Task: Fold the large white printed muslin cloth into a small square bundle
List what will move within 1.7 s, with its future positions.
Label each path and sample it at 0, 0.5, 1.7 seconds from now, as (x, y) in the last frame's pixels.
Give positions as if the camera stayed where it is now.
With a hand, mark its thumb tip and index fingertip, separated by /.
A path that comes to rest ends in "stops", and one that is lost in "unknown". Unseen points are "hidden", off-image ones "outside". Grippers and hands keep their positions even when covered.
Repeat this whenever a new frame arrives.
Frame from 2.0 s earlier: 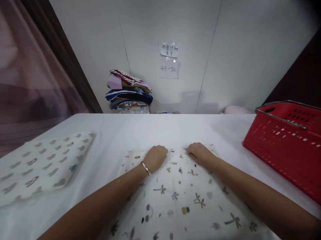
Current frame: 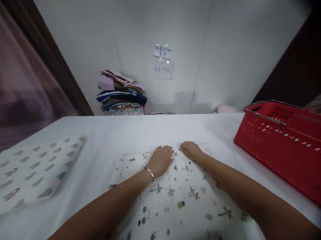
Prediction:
right hand: (180, 148)/(180, 150) (197, 144)/(197, 138) (206, 143)/(207, 144)

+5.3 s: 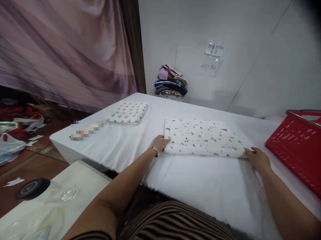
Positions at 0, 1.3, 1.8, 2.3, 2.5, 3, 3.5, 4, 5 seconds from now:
white muslin cloth with small colorful prints: (202, 137) (200, 137) (199, 136) (200, 134) (198, 135) (196, 135) (192, 135) (189, 135) (193, 133)
left hand: (170, 140)/(165, 138) (168, 134)/(165, 139) (166, 135)/(166, 137) (165, 137)/(164, 134) (166, 137)/(165, 137) (166, 135)/(165, 138) (174, 141)/(175, 135) (172, 143)/(175, 138) (179, 152)/(183, 143)
right hand: (244, 148)/(248, 148) (202, 155)/(200, 146) (170, 127)/(170, 129) (168, 121)/(166, 121) (165, 122)/(165, 120) (164, 122)/(164, 120) (206, 130)/(209, 126) (213, 127)/(215, 124) (245, 150)/(246, 149)

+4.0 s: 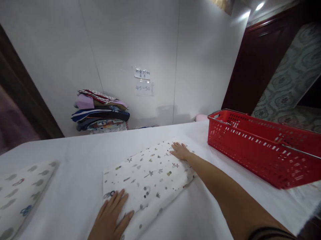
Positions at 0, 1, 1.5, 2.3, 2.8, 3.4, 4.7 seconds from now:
white muslin cloth with small colorful prints: (150, 178) (154, 176) (156, 176) (155, 178) (160, 178) (159, 177) (162, 174)
left hand: (128, 217)/(131, 199) (144, 229)/(145, 202) (140, 229)/(145, 207) (172, 221)/(168, 190) (149, 187)/(144, 172) (139, 166)/(131, 158) (149, 165)/(142, 157)
right hand: (171, 151)/(171, 145) (205, 162)/(205, 160) (206, 162)/(207, 164) (187, 167)/(184, 159) (185, 155)/(185, 148) (171, 145)/(171, 140) (147, 158)/(148, 149)

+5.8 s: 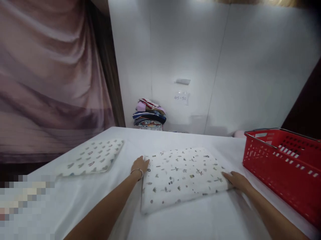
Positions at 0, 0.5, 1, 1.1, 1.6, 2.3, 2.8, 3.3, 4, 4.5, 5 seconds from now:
white muslin cloth with small colorful prints: (185, 175) (188, 174) (196, 180) (196, 180) (195, 179) (190, 177) stops

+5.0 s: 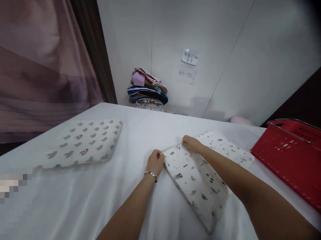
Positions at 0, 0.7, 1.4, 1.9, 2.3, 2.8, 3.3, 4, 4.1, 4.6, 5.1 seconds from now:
right hand: (186, 143)/(184, 145) (186, 145)/(183, 145) (184, 143)/(181, 144) (189, 142)/(185, 141) (191, 139)/(188, 140) (192, 141)/(188, 142) (191, 140)/(189, 141) (198, 138)/(195, 138) (198, 137)/(195, 138) (200, 137)/(197, 135) (209, 134)/(204, 132)

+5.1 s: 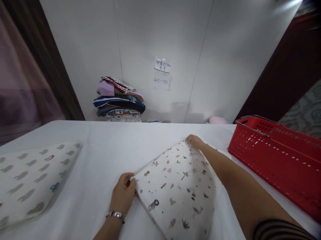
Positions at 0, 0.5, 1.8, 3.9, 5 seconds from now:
white muslin cloth with small colorful prints: (185, 185) (184, 185) (185, 183) (185, 206) (209, 188)
left hand: (135, 180)/(134, 176) (136, 179)/(133, 177) (137, 179)/(134, 176) (112, 204)/(114, 184) unknown
right hand: (189, 141)/(185, 140) (188, 138)/(186, 139) (187, 140)/(187, 136) outside (254, 181)/(245, 166)

